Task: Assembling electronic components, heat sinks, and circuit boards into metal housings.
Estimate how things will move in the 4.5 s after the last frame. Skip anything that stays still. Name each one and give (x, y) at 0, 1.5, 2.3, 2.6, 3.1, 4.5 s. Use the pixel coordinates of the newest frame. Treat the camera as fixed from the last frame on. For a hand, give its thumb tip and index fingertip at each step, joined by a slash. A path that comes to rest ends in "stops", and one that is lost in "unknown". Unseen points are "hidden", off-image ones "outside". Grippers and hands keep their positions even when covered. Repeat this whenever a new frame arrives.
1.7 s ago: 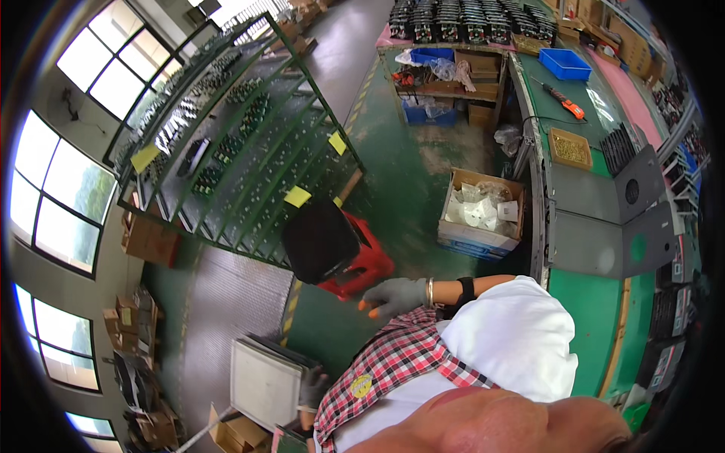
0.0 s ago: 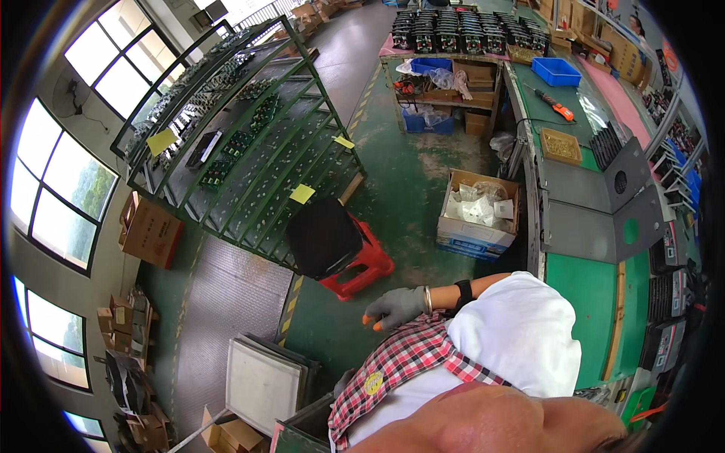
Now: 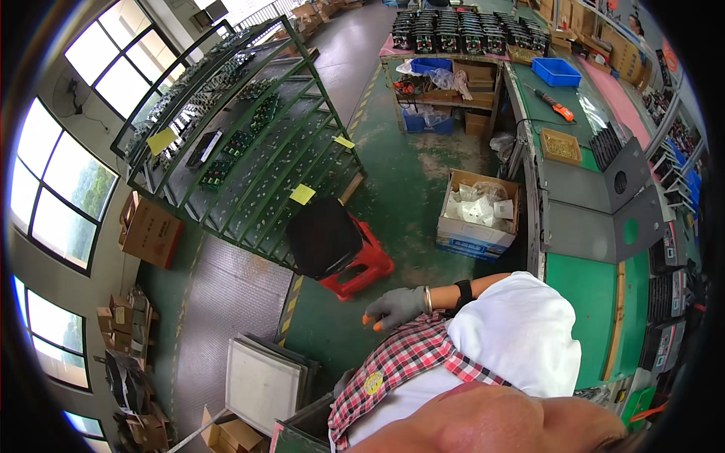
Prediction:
large white square tray: (263, 385) (263, 385) (263, 385) (263, 385) (263, 385) (282, 387)
left hand: (360, 372)/(358, 369) (367, 376)/(363, 372) (373, 379)/(368, 377) (392, 399)/(387, 399) (364, 425)/(358, 424) (280, 437)/(287, 438)
right hand: (379, 328)/(368, 321) (380, 331)/(371, 324) (371, 331)/(363, 329) (350, 357)/(343, 356) (315, 395)/(312, 394) (319, 363)/(324, 353)

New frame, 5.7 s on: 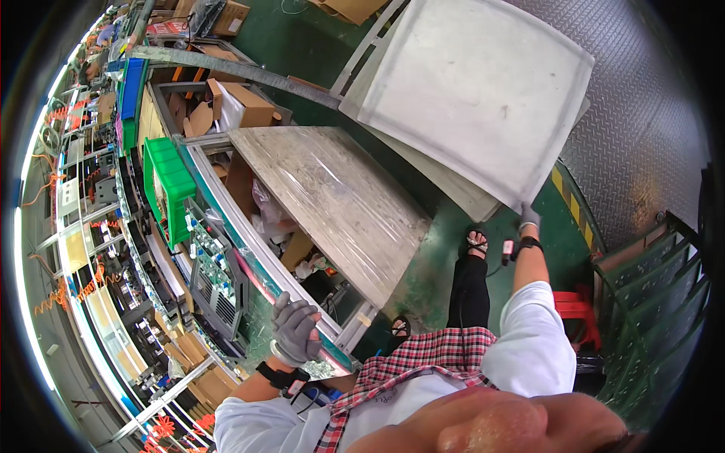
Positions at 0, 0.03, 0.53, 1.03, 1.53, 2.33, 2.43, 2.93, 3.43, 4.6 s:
large white square tray: (478, 95) (478, 94) (465, 119) (377, 428) (377, 293) (178, 386) (182, 391) (218, 391) (236, 381) (241, 420)
left hand: (317, 326)/(317, 318) (317, 326)/(316, 318) (323, 320)/(320, 312) (397, 310)/(408, 289) (287, 366)/(283, 353) (257, 452)/(252, 441) (261, 443)/(259, 435) (275, 425)/(278, 421) (284, 414)/(293, 412) outside
right hand: (520, 198)/(524, 205) (526, 199)/(533, 206) (510, 226)/(505, 223) (466, 432)/(450, 433) (570, 261)/(577, 257) (240, 272)/(264, 164) (76, 347)/(49, 292) (140, 324)/(139, 308) (190, 297)/(191, 288) outside

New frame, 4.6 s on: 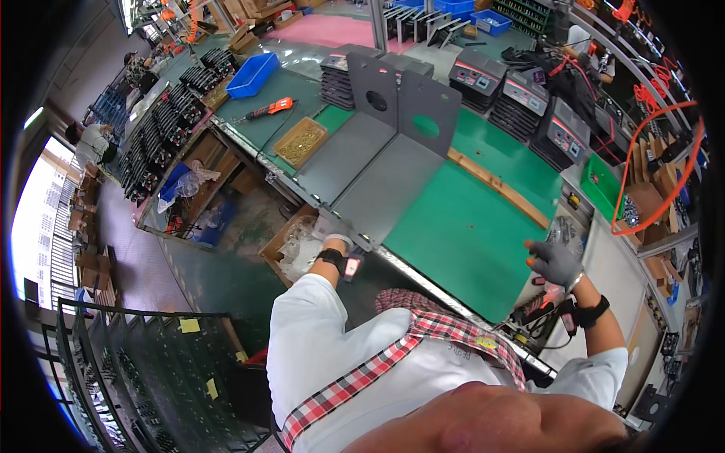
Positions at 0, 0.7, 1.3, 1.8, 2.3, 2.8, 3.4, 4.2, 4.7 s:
grey L-shaped metal housing: (357, 138) (353, 144) (414, 198) (577, 323) (582, 329) (596, 348) stops
grey vented panels with green circuit boards: (566, 421) (566, 421) (566, 421) (566, 421) (566, 421) (566, 421) (563, 419) (559, 426) (581, 436)
left hand: (345, 222)/(345, 224) (293, 197)/(297, 196) (293, 220)/(303, 220) (526, 280)/(519, 286) (578, 291)/(571, 295) (593, 371)/(594, 367) (571, 382)/(565, 377) (563, 390)/(562, 387) (591, 407)/(585, 409)
right hand: (534, 264)/(534, 244) (402, 89)/(409, 84) (477, 163)/(490, 148) (626, 359)/(634, 356) (623, 387)/(629, 389) (532, 430)/(530, 426) (536, 436)/(531, 434) (533, 432)/(533, 428) (545, 446)/(548, 442)

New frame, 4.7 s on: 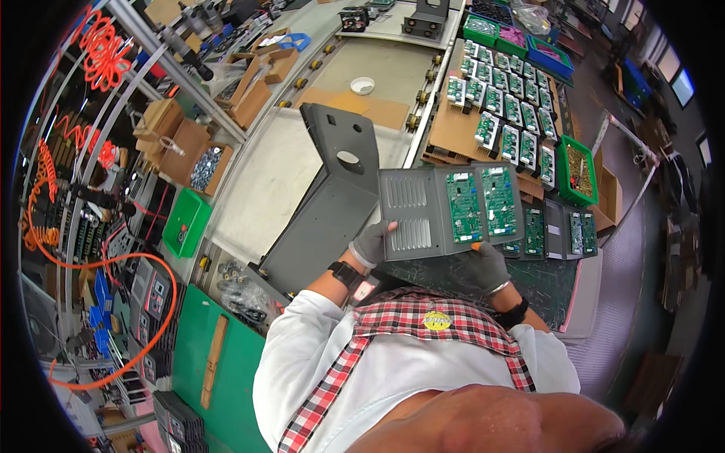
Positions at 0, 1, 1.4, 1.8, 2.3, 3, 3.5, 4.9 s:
grey vented panels with green circuit boards: (449, 208) (242, 178) (255, 150) (262, 140) (266, 138) (263, 136) (256, 145) (256, 145)
left hand: (395, 224)/(408, 210) (236, 208)/(246, 200) (250, 186)/(260, 179) (261, 174)/(270, 170) (264, 171)/(270, 167) (254, 169)/(263, 172) (238, 237)/(245, 239) (357, 434)/(351, 432)
right hand: (470, 248)/(465, 241) (285, 168)/(285, 173) (286, 153)/(289, 155) (282, 169)/(293, 161) (294, 195)/(296, 180) (294, 196)/(295, 181) (297, 157)/(291, 135) (298, 414)/(274, 411)

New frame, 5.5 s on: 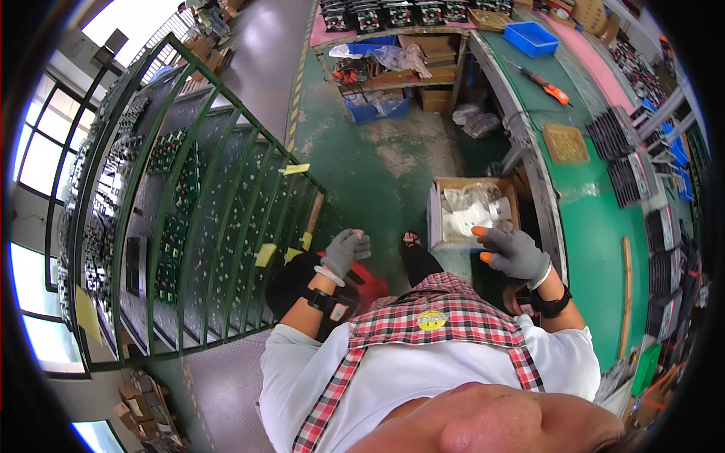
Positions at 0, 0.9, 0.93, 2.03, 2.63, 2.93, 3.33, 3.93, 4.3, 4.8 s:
heat sink assembly with black bracket: (335, 17) (335, 17) (335, 17) (313, 4) (392, 11) (475, 83) (567, 298) (622, 402) (610, 418) (599, 432)
heat sink assembly with black bracket: hidden (338, 21) (338, 21) (309, 19) (362, 8) (439, 60) (555, 248) (628, 369) (614, 399) (605, 422)
left hand: (358, 233)/(362, 233) (321, 21)/(318, 22) (321, 19)/(319, 21) (301, 3)/(304, 5) outside (471, 50)/(474, 58) (594, 261)/(593, 264) (644, 389)/(641, 384) (628, 408)/(627, 404) (615, 423)/(612, 422)
right hand: (490, 258)/(485, 235) (444, 83)/(450, 72) (437, 78)/(443, 68) (398, 45)/(404, 42) (412, 82)/(428, 81) (439, 203)/(459, 210) (408, 374)/(420, 382) outside outside outside

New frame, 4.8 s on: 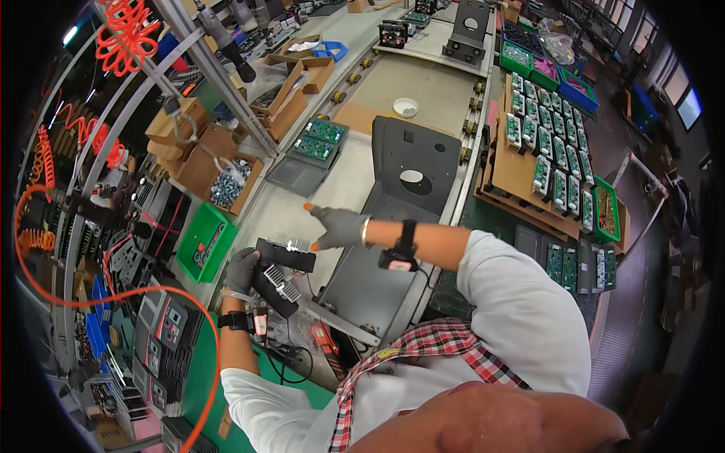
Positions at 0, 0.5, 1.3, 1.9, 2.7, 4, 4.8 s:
heat sink assembly with black bracket: (288, 254) (284, 226) (256, 226) (248, 236) stops
heat sink assembly with black bracket: (278, 290) (280, 258) (242, 254) (235, 257) stops
left hand: (257, 255)/(262, 259) (258, 229)/(258, 233) (240, 252)/(244, 254) (246, 309)/(252, 308) unknown
right hand: (318, 250)/(311, 205) (297, 246)/(303, 205) (268, 237)/(279, 216) (268, 232)/(269, 207) (521, 369)/(521, 367) (534, 360)/(534, 361) (543, 254)/(543, 243)

